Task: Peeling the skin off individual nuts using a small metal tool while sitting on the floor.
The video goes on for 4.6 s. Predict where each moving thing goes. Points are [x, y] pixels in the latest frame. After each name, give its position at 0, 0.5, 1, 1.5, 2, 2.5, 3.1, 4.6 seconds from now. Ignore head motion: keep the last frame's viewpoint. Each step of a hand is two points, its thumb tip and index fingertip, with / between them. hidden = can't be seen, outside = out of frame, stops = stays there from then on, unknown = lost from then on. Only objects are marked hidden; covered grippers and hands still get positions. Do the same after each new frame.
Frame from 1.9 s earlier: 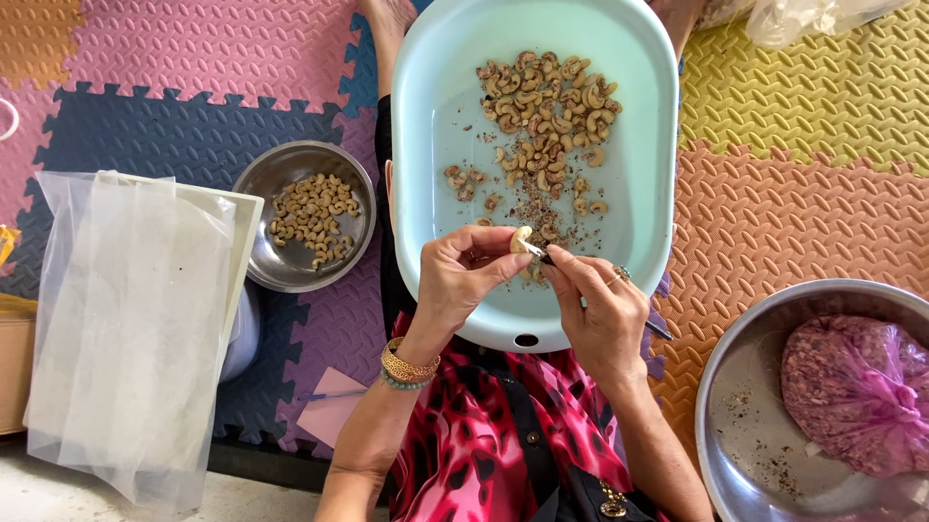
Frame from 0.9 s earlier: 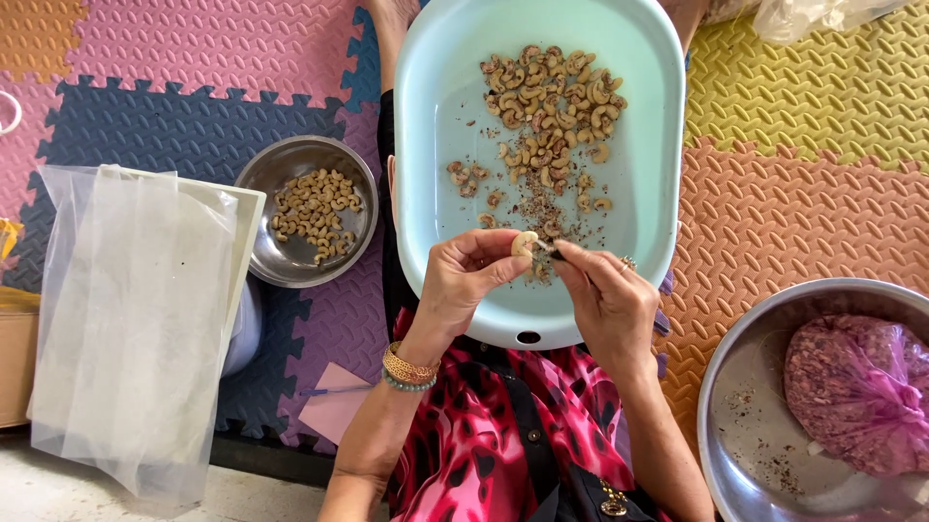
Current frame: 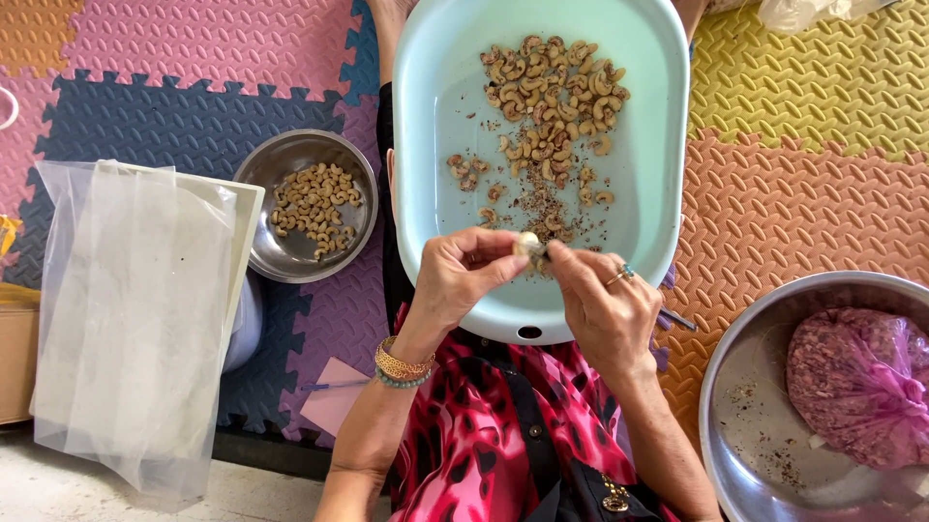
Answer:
pale cashew nut: [527, 244] [531, 236] [533, 236] [537, 235] [536, 236] [534, 228] stops
left hand: [528, 265]/[519, 237] [523, 250]/[521, 230] [523, 248]/[527, 226] [527, 248]/[532, 222] [527, 249]/[532, 224] [526, 240]/[533, 215] [527, 237]/[532, 212] [521, 233]/[534, 208]

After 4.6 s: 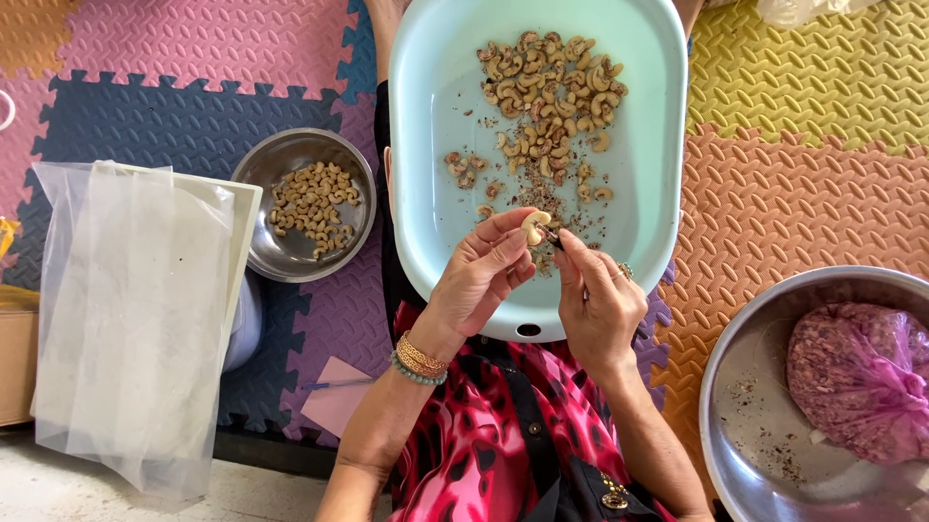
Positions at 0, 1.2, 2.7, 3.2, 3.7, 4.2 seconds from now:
small black-handled peeling knife: [556, 241] [566, 241] [551, 254] [551, 257] stops
pale cashew nut: [534, 223] [528, 221] [532, 230] [530, 242] [528, 244] [523, 240]
left hand: [520, 232]/[534, 207] [515, 232]/[524, 208] [529, 246]/[530, 213] [531, 261]/[531, 225] [529, 262]/[530, 229] [526, 255]/[523, 222]
right hand: [566, 251]/[562, 233] [573, 250]/[568, 236] [562, 261]/[558, 249] [565, 266]/[561, 257] stops

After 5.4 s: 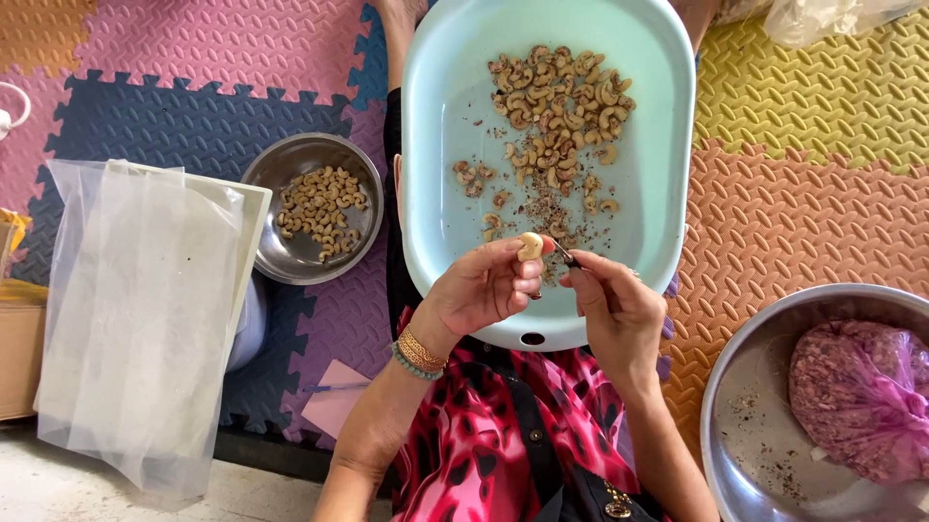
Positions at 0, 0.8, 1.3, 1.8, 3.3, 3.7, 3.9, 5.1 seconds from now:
small black-handled peeling knife: [570, 261] [560, 259] [559, 263] [578, 241] [582, 234] [587, 228] [587, 229] [597, 249]
cashew nut with brown skin: hidden hidden hidden hidden [536, 187] [555, 215] [554, 220] [551, 239]
left hand: [514, 240]/[547, 239] [526, 245]/[538, 237] [527, 249]/[537, 236] [513, 252]/[524, 244] [529, 192]/[531, 184] [560, 225]/[570, 207] [553, 224]/[567, 202] [552, 253]/[554, 214]
right hand: [578, 274]/[575, 255] [576, 272]/[569, 255] [577, 274]/[565, 256] [592, 255]/[583, 238] [582, 249]/[585, 229] [564, 238]/[572, 222] [565, 236]/[567, 226] [569, 241]/[561, 242]

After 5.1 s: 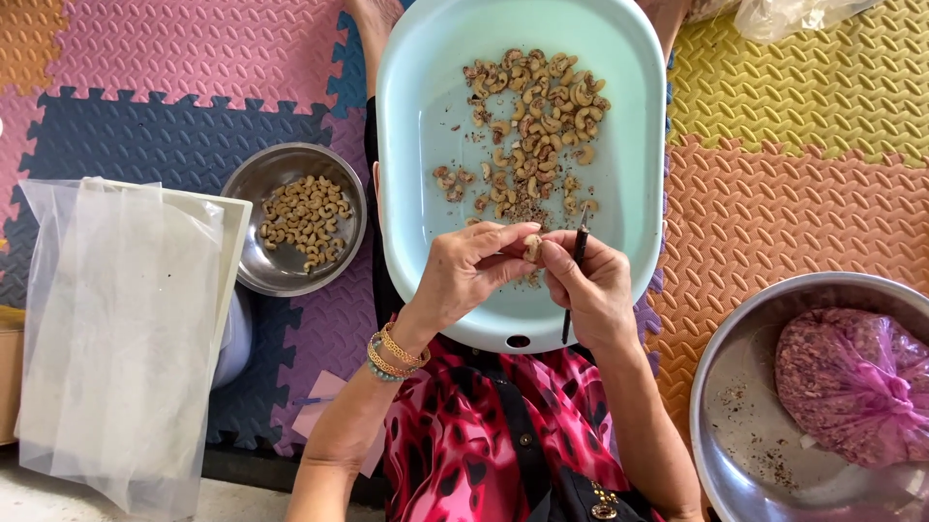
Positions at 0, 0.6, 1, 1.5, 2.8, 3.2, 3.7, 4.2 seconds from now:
small black-handled peeling knife: [578, 257] [544, 264] [542, 266] [540, 266] [558, 264] [544, 258] [534, 259] [529, 255]
cashew nut with brown skin: [533, 248] [520, 235] [516, 236] [515, 240] [529, 248] [523, 241] [520, 237] [515, 236]
left hand: [532, 263]/[533, 224] [526, 254]/[523, 219] [527, 255]/[523, 224] [524, 260]/[520, 228] [522, 257]/[524, 240] [517, 249]/[515, 237] [512, 246]/[513, 234] [508, 246]/[506, 236]
right hand: [551, 249]/[543, 250] [551, 271]/[541, 248] [545, 272]/[537, 252] [547, 272]/[541, 253] [539, 257]/[540, 242] [550, 261]/[544, 237] [544, 267]/[541, 246] [539, 259]/[533, 241]

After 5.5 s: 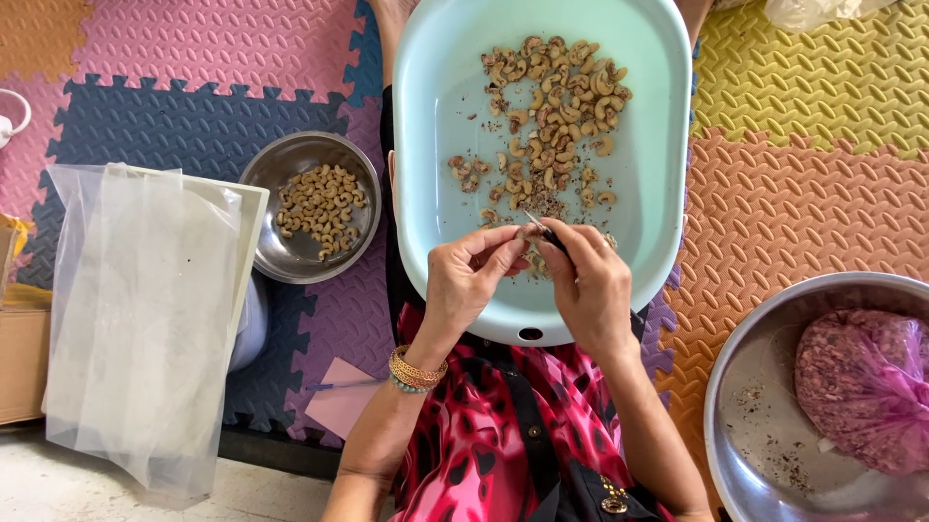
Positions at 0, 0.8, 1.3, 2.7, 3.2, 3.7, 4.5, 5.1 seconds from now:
small black-handled peeling knife: [550, 236] [538, 250] [533, 239] [540, 249] [540, 249] [534, 245] [534, 247] [527, 233]
cashew nut with brown skin: [525, 232] [523, 227] [520, 219] [521, 226] [523, 227] [518, 226] [517, 223] [513, 216]
left hand: [523, 244]/[523, 230] [518, 239]/[515, 222] [515, 231]/[512, 217] [516, 240]/[515, 223] [515, 240]/[514, 223] [514, 238]/[513, 222] [511, 232]/[509, 217] [506, 228]/[504, 212]

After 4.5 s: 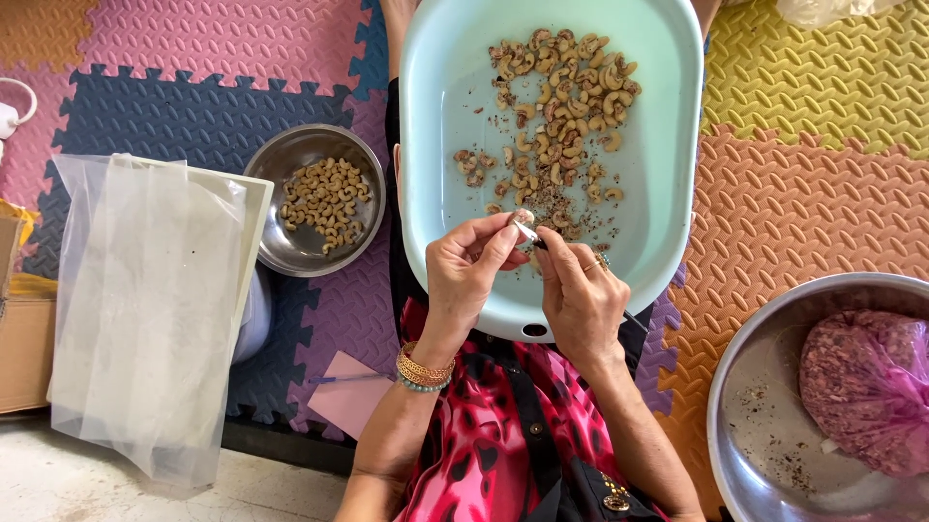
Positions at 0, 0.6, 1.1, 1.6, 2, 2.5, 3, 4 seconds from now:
small black-handled peeling knife: [540, 244] [534, 230] [555, 231] [542, 238] [557, 228] [545, 239] [556, 233] [542, 245]
right hand: [546, 249]/[540, 229] [542, 235]/[539, 218] [562, 239]/[555, 217] [549, 244]/[543, 224] [565, 238]/[557, 215] [552, 245]/[546, 224] [565, 239]/[557, 216] [549, 252]/[543, 233]

